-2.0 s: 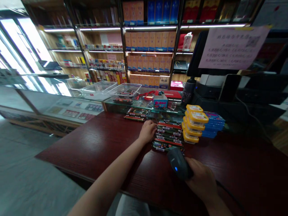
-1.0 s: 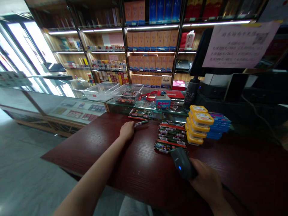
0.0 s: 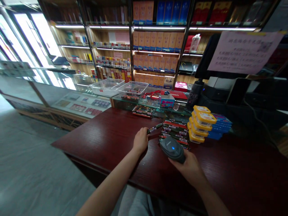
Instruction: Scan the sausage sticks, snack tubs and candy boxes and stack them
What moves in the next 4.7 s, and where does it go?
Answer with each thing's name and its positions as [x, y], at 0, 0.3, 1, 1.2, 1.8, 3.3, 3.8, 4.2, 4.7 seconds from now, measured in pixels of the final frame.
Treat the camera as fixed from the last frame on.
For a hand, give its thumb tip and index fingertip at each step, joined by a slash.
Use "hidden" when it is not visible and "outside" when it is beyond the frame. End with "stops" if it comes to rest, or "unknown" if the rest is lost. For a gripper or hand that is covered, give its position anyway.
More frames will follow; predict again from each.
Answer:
dark gray barcode scanner: [173, 149] [173, 150] [186, 160] [188, 159] [188, 159] [188, 159] [177, 151] [172, 152] [177, 156]
dark-wrapped sausage stick: [154, 128] [155, 128] [166, 131] [177, 127] [176, 126] hidden hidden hidden hidden
dark-wrapped sausage stick: [142, 115] [142, 115] [142, 115] [142, 115] [142, 115] [146, 122] [149, 126] stops
left hand: [148, 135]/[149, 132] [148, 135]/[150, 132] [158, 134]/[162, 131] [168, 133]/[173, 130] [165, 131]/[168, 127] [146, 129]/[145, 124] [147, 134]/[148, 129] stops
right hand: [170, 156]/[169, 150] [171, 157]/[170, 149] [194, 166]/[189, 158] [196, 165]/[191, 157] [196, 166]/[191, 158] [196, 166]/[189, 157] [176, 159]/[174, 150] [169, 159]/[167, 152] [184, 164]/[179, 154]

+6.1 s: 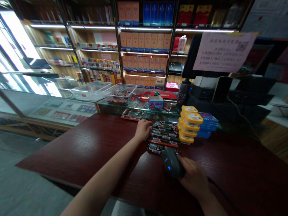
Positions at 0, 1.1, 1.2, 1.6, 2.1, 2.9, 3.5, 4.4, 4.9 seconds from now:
dark gray barcode scanner: [173, 163] [172, 164] [172, 164] [173, 165] [162, 161] [173, 163] stops
dark-wrapped sausage stick: [131, 118] [135, 121] [133, 122] [139, 130] [140, 132] [144, 134] [164, 119] hidden hidden
left hand: [151, 127]/[152, 123] [130, 123]/[130, 123] [130, 125]/[130, 125] [137, 138]/[137, 135] [137, 139]/[137, 136] [138, 141]/[140, 137] [158, 119]/[160, 117] [131, 119]/[133, 117] [131, 119]/[132, 119]
right hand: [180, 170]/[175, 162] [180, 170]/[175, 161] [180, 170]/[175, 161] [180, 171]/[174, 162] [160, 170]/[159, 160] [181, 170]/[175, 161] [182, 172]/[175, 162] [182, 172]/[175, 160] [182, 170]/[175, 159]

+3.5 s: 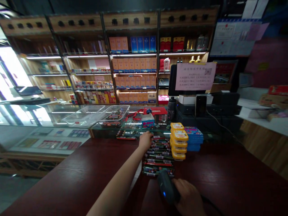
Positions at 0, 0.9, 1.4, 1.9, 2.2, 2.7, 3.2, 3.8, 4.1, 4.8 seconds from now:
dark gray barcode scanner: [167, 188] [169, 188] [169, 186] [168, 184] [158, 188] [152, 188] [155, 187] [155, 187] [166, 189] [167, 189]
dark-wrapped sausage stick: [126, 138] [127, 139] [128, 141] [131, 152] [134, 157] [134, 158] [134, 158] [134, 157] [137, 154] [159, 145]
left hand: [152, 139]/[154, 137] [127, 141]/[128, 139] [126, 142]/[127, 141] [129, 161]/[130, 155] [131, 165]/[132, 158] [130, 166]/[132, 161] [130, 165]/[132, 162] [131, 165]/[132, 158] [131, 161]/[134, 155] [153, 150]/[156, 145]
right hand: [180, 195]/[171, 184] [180, 195]/[172, 182] [180, 192]/[172, 180] [178, 194]/[171, 182] [156, 201]/[155, 189] [149, 203]/[148, 190] [152, 202]/[152, 187] [158, 199]/[157, 192] [178, 197]/[169, 184] [174, 194]/[170, 186]

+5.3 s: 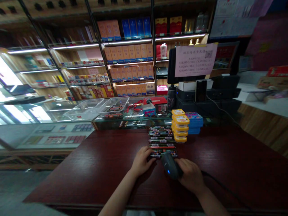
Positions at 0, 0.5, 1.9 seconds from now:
dark gray barcode scanner: [171, 166] [173, 169] [176, 170]
dark-wrapped sausage stick: [161, 155] [159, 155] [158, 150]
right hand: [178, 170]/[174, 163] [178, 171]/[175, 164] [181, 179]/[178, 173]

